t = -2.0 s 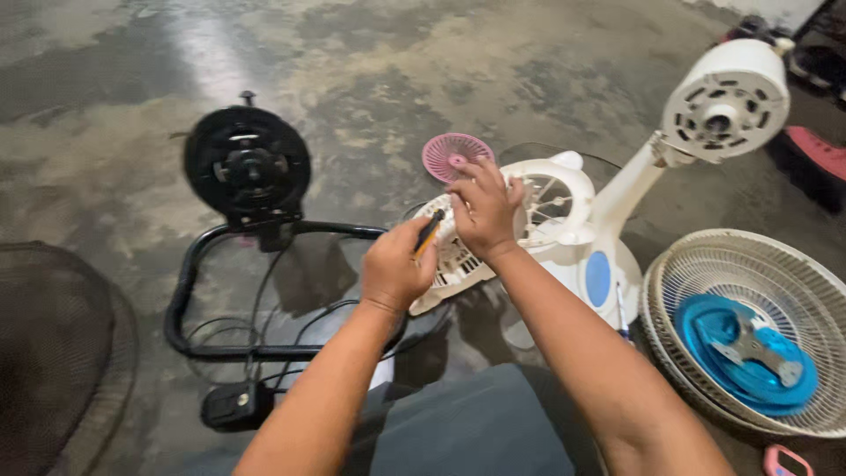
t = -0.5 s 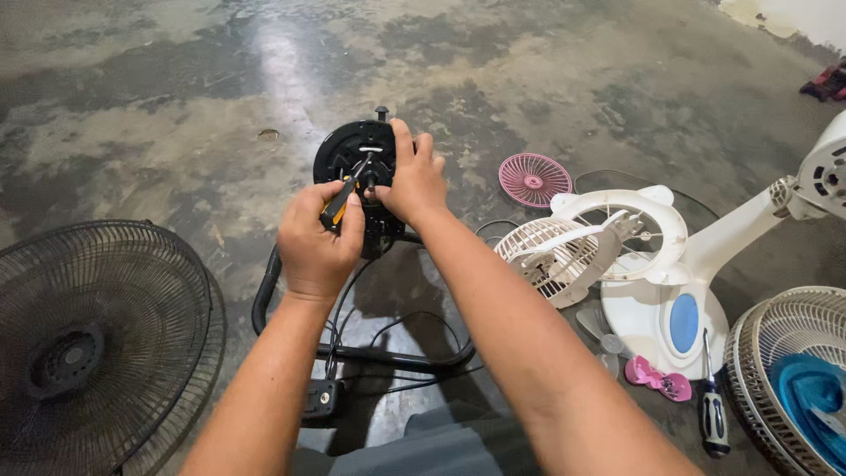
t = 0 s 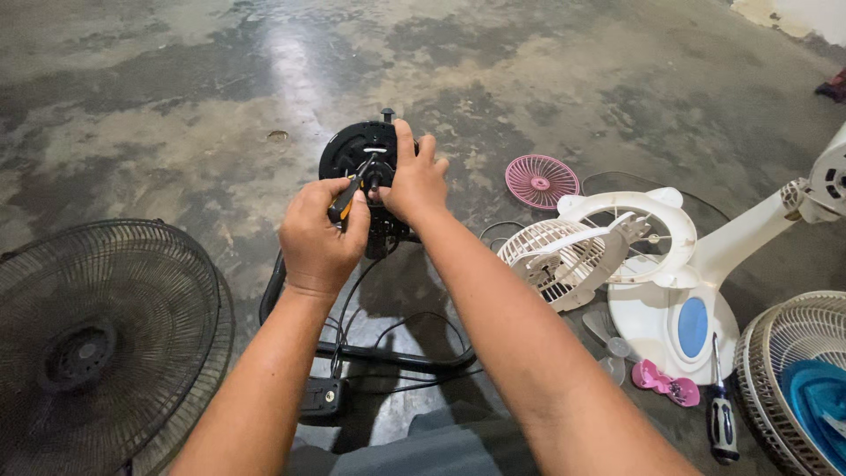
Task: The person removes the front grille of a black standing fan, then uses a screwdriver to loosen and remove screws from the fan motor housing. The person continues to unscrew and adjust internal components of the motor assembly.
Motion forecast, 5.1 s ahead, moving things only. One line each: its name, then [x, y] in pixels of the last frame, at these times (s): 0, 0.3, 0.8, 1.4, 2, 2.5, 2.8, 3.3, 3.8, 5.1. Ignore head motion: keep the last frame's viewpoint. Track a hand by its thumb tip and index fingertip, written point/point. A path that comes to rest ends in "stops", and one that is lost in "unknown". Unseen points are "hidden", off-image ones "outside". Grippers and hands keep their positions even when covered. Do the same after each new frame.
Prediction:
yellow and black screwdriver: [349, 193] [353, 191] [367, 178] [371, 177] [371, 168] hidden hidden hidden [356, 179] [320, 158]
left hand: [357, 196]/[345, 184] [362, 194]/[347, 181] [374, 186]/[358, 162] [372, 180]/[354, 178] [374, 183]/[355, 167] [383, 177]/[367, 170] [380, 176]/[360, 173] [377, 169]/[358, 161] [353, 191]/[343, 173] [337, 182]/[315, 163]

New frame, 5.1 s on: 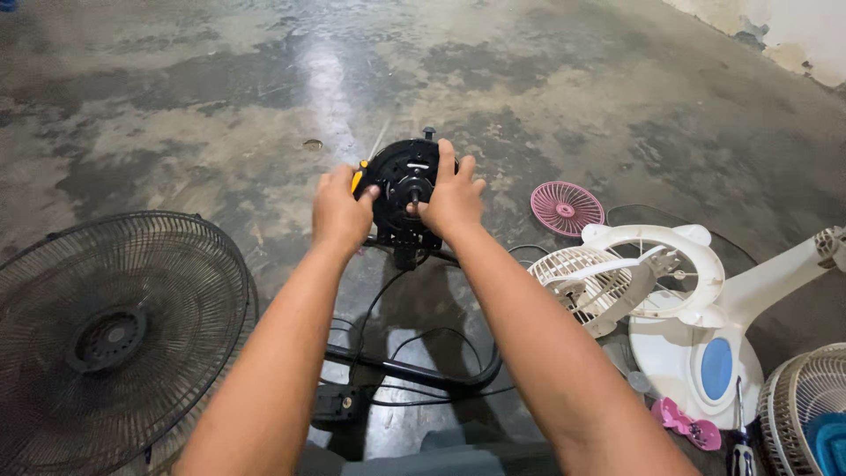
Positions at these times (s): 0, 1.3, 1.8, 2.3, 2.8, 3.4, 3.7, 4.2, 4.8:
left hand: [376, 190]/[357, 171] [377, 186]/[360, 160] [375, 186]/[358, 160] [374, 187]/[358, 160] [374, 188]/[358, 162] [374, 187]/[359, 161] [375, 187]/[358, 160] [376, 188]/[359, 158] [379, 186]/[350, 147]
right hand: [414, 214]/[445, 139] [411, 179]/[416, 176] [405, 174]/[414, 178] [404, 176]/[412, 175] [403, 175]/[408, 175] [404, 173]/[410, 176] [410, 176]/[404, 173] [416, 176]/[417, 170] [450, 192]/[449, 186]

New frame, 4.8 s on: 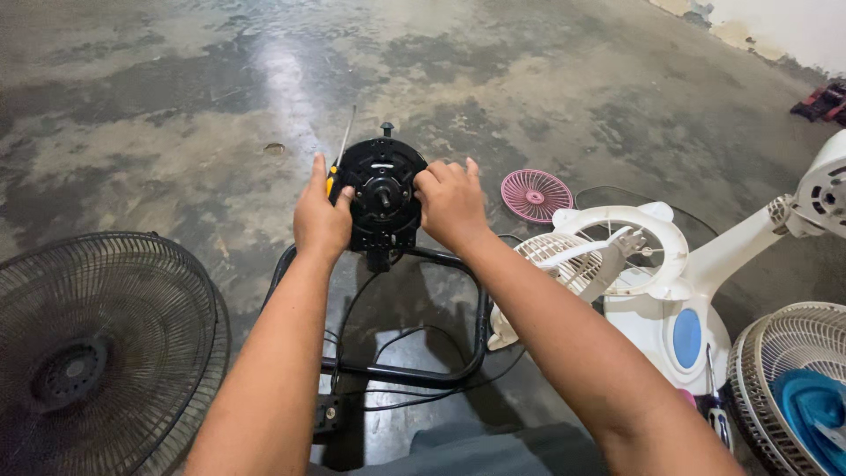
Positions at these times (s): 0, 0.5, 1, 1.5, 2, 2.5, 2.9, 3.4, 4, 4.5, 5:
yellow and black screwdriver: [334, 168] [396, 136] [544, 213] [637, 280] [674, 327] [668, 330] [654, 324] [649, 312] [588, 237] [461, 215] [376, 216]
left hand: [348, 191]/[315, 153] [407, 161]/[375, 118] [540, 236]/[528, 193] [635, 300]/[627, 264] [668, 345]/[662, 311] [663, 348]/[659, 315] [648, 340]/[644, 310] [642, 327]/[643, 293] [581, 251]/[581, 210] [453, 228]/[445, 196] [380, 233]/[360, 213]
right hand: [421, 193]/[419, 187] [471, 210]/[476, 203] [570, 255]/[581, 249] [662, 311]/[671, 306] [678, 369]/[681, 367] [662, 369]/[664, 367] [649, 362]/[650, 359] [667, 338]/[686, 319] [614, 241]/[640, 212] [482, 228]/[498, 194] [409, 214]/[449, 164]

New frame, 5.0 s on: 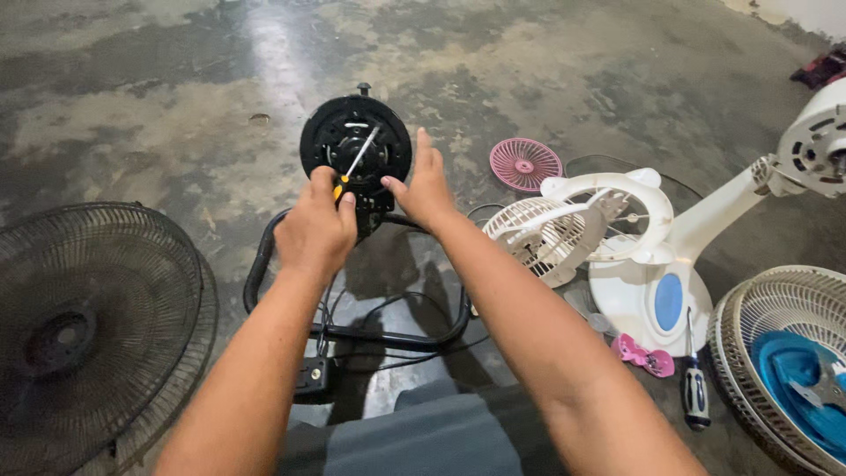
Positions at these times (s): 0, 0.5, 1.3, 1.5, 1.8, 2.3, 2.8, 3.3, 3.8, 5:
yellow and black screwdriver: [345, 178] [362, 160] [310, 186] [308, 188] [307, 185] [313, 176] [319, 167] [319, 168] [333, 161] hidden
left hand: [349, 195]/[329, 176] [362, 180]/[350, 162] [309, 198]/[308, 185] [309, 200]/[307, 188] [308, 198]/[305, 187] [328, 178]/[316, 183] [314, 156]/[300, 169] [310, 180]/[308, 172] [328, 162]/[317, 171] [315, 165]/[309, 174]
right hand: [386, 180]/[425, 128] [386, 149]/[414, 113] [364, 175]/[407, 99] stops

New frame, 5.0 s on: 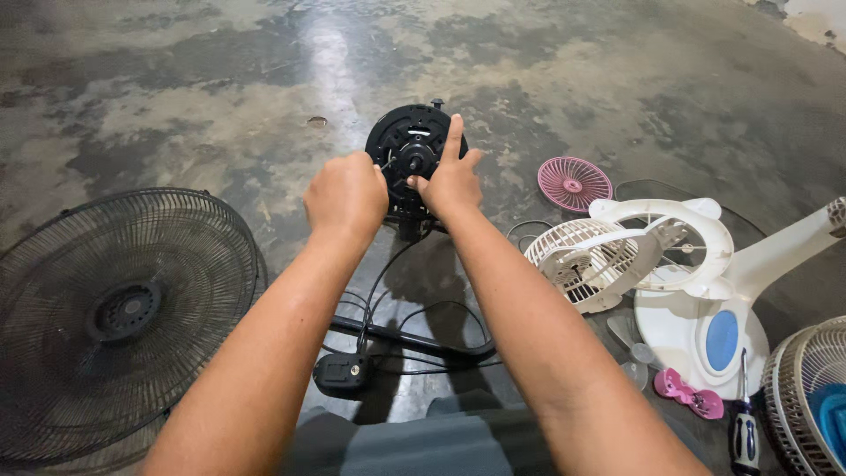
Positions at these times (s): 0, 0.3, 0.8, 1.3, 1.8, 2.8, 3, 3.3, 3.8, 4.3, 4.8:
left hand: [372, 168]/[365, 176] [380, 173]/[366, 168] [367, 176]/[369, 179] [371, 165]/[350, 160] [357, 169]/[359, 168] [380, 187]/[365, 183] [385, 170]/[363, 173] [369, 192]/[360, 152] [376, 174]/[365, 151] [386, 171]/[364, 158] [389, 172]/[364, 161]

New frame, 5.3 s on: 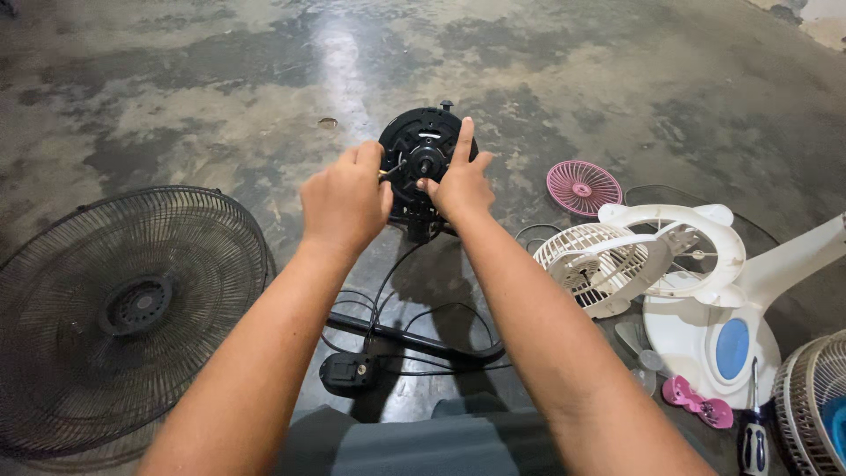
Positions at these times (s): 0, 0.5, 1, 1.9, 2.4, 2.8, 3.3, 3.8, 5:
yellow and black screwdriver: [385, 173] [383, 168] [382, 176] [355, 168] [394, 165] [398, 165] [397, 167] [398, 157] [393, 175]
left hand: [381, 180]/[374, 158] [375, 185]/[368, 156] [393, 192]/[369, 164] [373, 182]/[353, 185] [397, 171]/[389, 162] [392, 171]/[388, 165] [392, 171]/[393, 163] [394, 167]/[385, 172] [392, 183]/[388, 181]

